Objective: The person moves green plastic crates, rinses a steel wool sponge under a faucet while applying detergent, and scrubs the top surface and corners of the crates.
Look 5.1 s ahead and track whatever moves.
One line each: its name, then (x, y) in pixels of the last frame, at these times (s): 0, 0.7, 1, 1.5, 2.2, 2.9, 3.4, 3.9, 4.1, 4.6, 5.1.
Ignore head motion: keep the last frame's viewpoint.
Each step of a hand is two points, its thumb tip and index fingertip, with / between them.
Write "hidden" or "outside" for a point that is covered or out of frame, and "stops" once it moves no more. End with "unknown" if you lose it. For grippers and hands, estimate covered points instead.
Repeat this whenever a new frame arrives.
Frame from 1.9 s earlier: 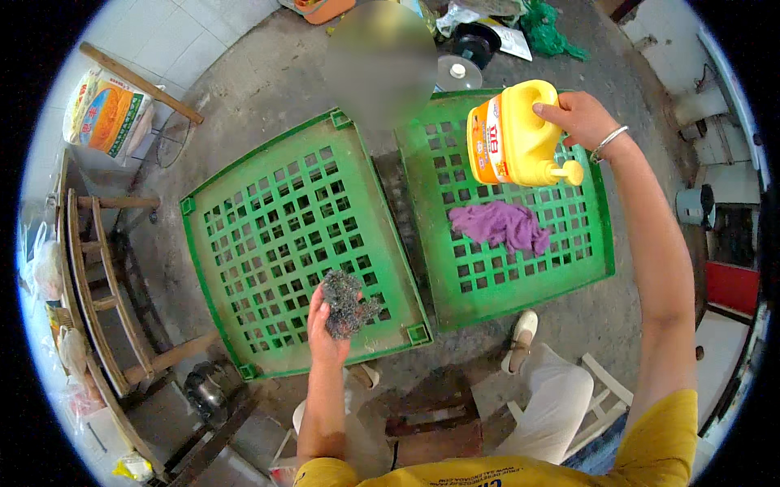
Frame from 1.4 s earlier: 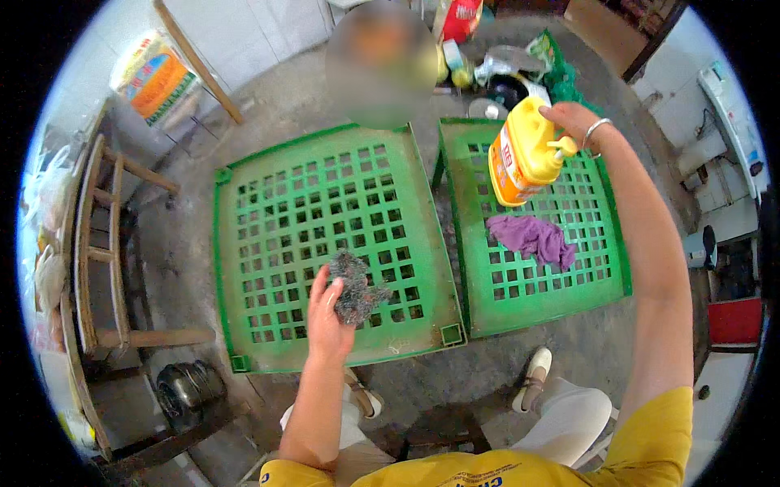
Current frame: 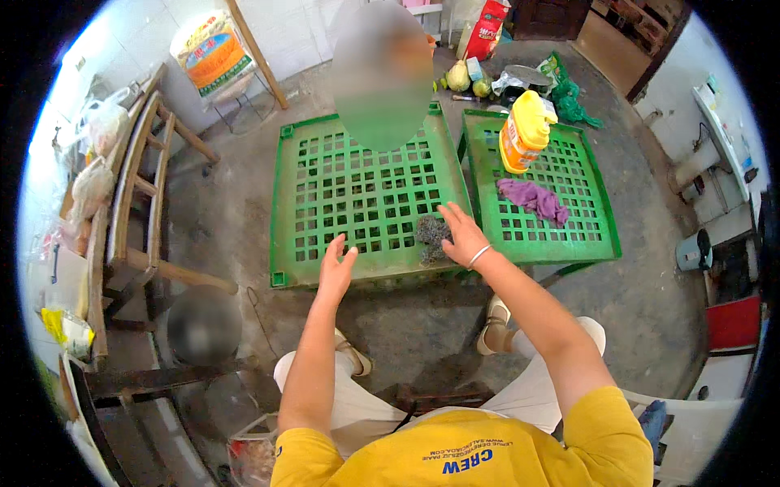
grey steel wool scrubber: (433, 235) (333, 265) (437, 243) (359, 245) (292, 211) (293, 267) (304, 265) (315, 276) (372, 265) (430, 230) (402, 146)
left hand: (355, 245)/(343, 232) (297, 247)/(299, 240) (279, 252)/(273, 245) (280, 260)/(275, 261) (271, 270)/(282, 267) (262, 271)/(278, 269) (262, 267)/(278, 266) (266, 262)/(279, 263) (278, 257)/(281, 264) (291, 294)/(295, 297) (286, 247)/(279, 242)
right hand: (446, 239)/(446, 210) (354, 268)/(346, 270) (454, 250)/(433, 243) (372, 245)/(360, 236) (301, 223)/(297, 220) (307, 274)/(301, 272) (320, 276)/(311, 275) (334, 285)/(320, 285) (392, 275)/(377, 278) (446, 230)/(430, 212) (407, 150)/(405, 139)

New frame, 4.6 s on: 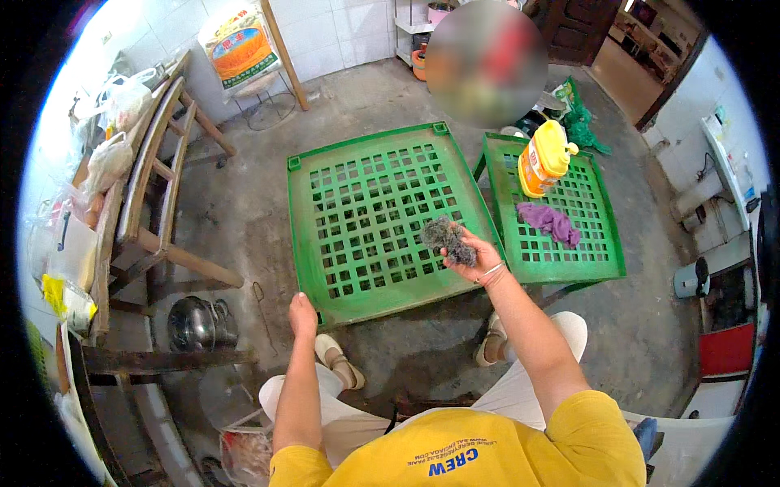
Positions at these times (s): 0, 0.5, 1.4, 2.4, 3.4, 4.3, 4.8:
grey steel wool scrubber: (447, 240) (422, 158) (423, 136) (301, 219) (310, 179) (446, 153) (452, 156)
left hand: (302, 293)/(304, 296) (301, 247)/(293, 240) (306, 250)/(296, 244) (302, 249)/(293, 246) stops
right hand: (462, 241)/(448, 223) (426, 163)/(424, 152) (421, 147)/(422, 141) (311, 228)/(306, 226) (317, 187)/(312, 185) (446, 163)/(448, 162) (454, 163)/(457, 164)

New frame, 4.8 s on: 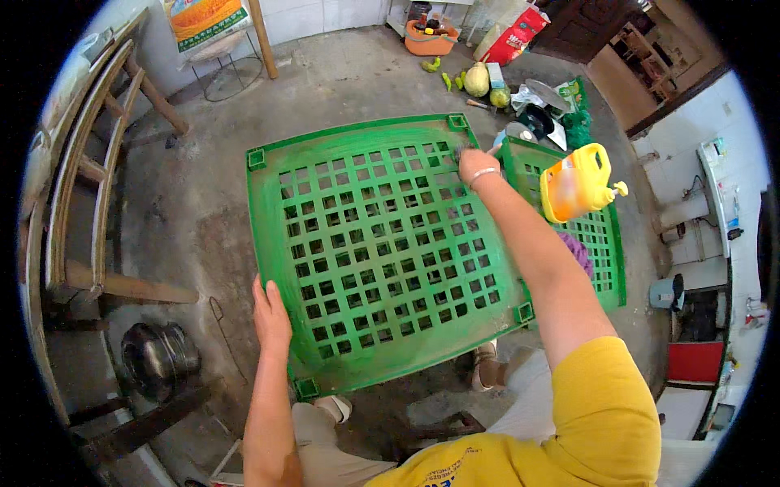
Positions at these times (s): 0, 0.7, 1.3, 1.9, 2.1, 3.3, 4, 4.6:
grey steel wool scrubber: (462, 156) (497, 231) (484, 267) (482, 287) (481, 295) (396, 329) (329, 352) (477, 322)
left hand: (269, 283)/(257, 270) (297, 326)/(268, 311) (312, 323)/(273, 309) (317, 324)/(275, 311) (314, 325)/(274, 312) (293, 325)/(264, 309) (275, 331)/(259, 313) (277, 324)/(259, 308)
right hand: (464, 166)/(466, 166) (492, 241)/(495, 233) (491, 280)/(489, 276) (486, 301)/(486, 295) (479, 314)/(482, 306) (395, 337)/(403, 329) (334, 359)/(327, 346) (479, 325)/(473, 317)

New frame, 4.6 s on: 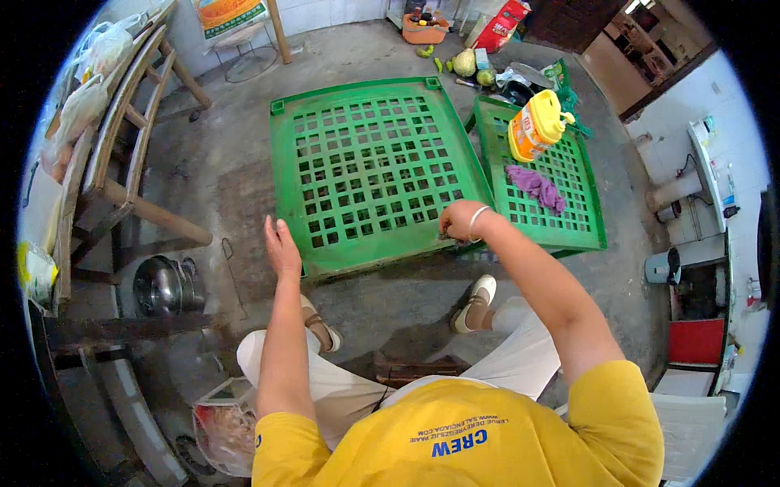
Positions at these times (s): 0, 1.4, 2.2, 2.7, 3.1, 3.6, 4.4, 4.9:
grey steel wool scrubber: (448, 234) (463, 185) (497, 177) (497, 202) (501, 212) (499, 227) (577, 235) (564, 223)
left hand: (280, 221)/(268, 216) (286, 223)/(268, 211) (487, 235)/(477, 198) (483, 228)/(471, 197) stops
right hand: (449, 234)/(445, 231) (458, 191)/(455, 191) (488, 203)/(484, 192) (493, 223)/(485, 217) (493, 227)/(486, 212) (492, 248)/(481, 246) (570, 245)/(569, 244) (558, 236)/(553, 233)

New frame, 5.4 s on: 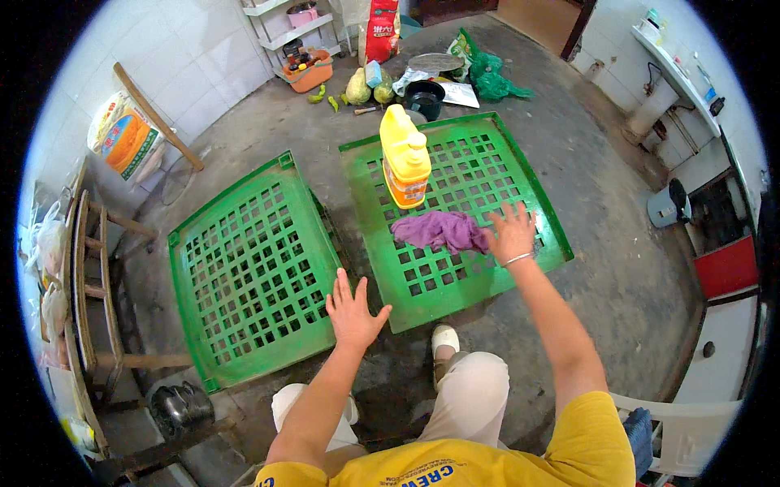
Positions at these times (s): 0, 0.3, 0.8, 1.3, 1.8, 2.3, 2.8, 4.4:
grey steel wool scrubber: (512, 244) (518, 239) (518, 239) (518, 239) (518, 239) (518, 239) (518, 239) (523, 231)
purple cloth: (441, 231) (422, 229) (428, 248) (397, 244) (366, 151) (355, 137) (390, 221) (474, 211)
left hand: (385, 308)/(362, 280) (385, 308)/(361, 280) (398, 262)/(384, 245) (366, 238)/(398, 221) (333, 256)/(364, 250) (331, 259)/(366, 250) (276, 254)/(312, 238) (357, 252)/(356, 246)
right hand: (489, 234)/(493, 211) (437, 243)/(440, 221) (448, 216)/(434, 222) (389, 246)/(391, 225) (358, 149)/(362, 143) (346, 139)/(350, 133) (377, 220)/(386, 215) (518, 242)/(524, 218)

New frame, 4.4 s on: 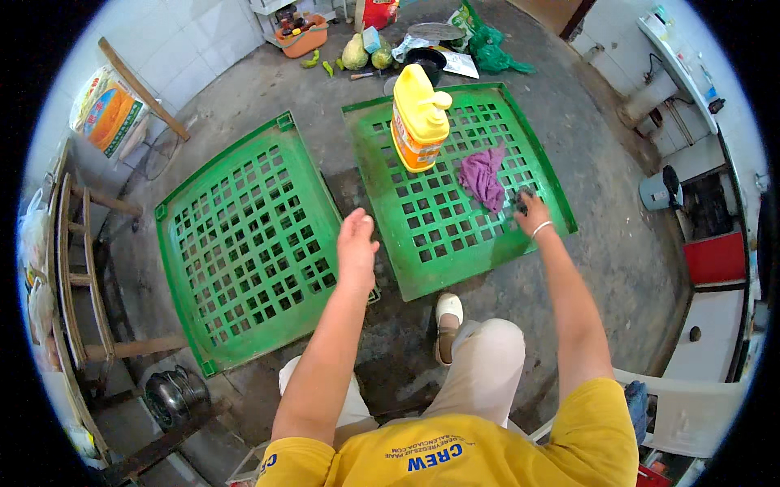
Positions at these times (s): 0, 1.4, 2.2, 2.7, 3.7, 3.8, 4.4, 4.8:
grey steel wool scrubber: (524, 201) (386, 202) (420, 268) (420, 268) (447, 225) (464, 215) (460, 177) (478, 104)
yellow detergent pump bottle: (419, 119) (419, 119) (415, 119) (531, 120) (547, 136) stops
left hand: (365, 217)/(361, 211) (399, 256)/(392, 251) (391, 236)/(383, 237) (398, 231)/(376, 228) (401, 224)/(389, 200) (402, 223)/(389, 198) (388, 250)/(366, 220) (398, 248)/(370, 223)
right hand: (519, 211)/(525, 188) (394, 216)/(382, 208) (435, 109)/(444, 90) (559, 110)/(565, 102) (459, 236)/(458, 222) (470, 229)/(473, 213) (458, 179)/(464, 167) (477, 103)/(484, 98)

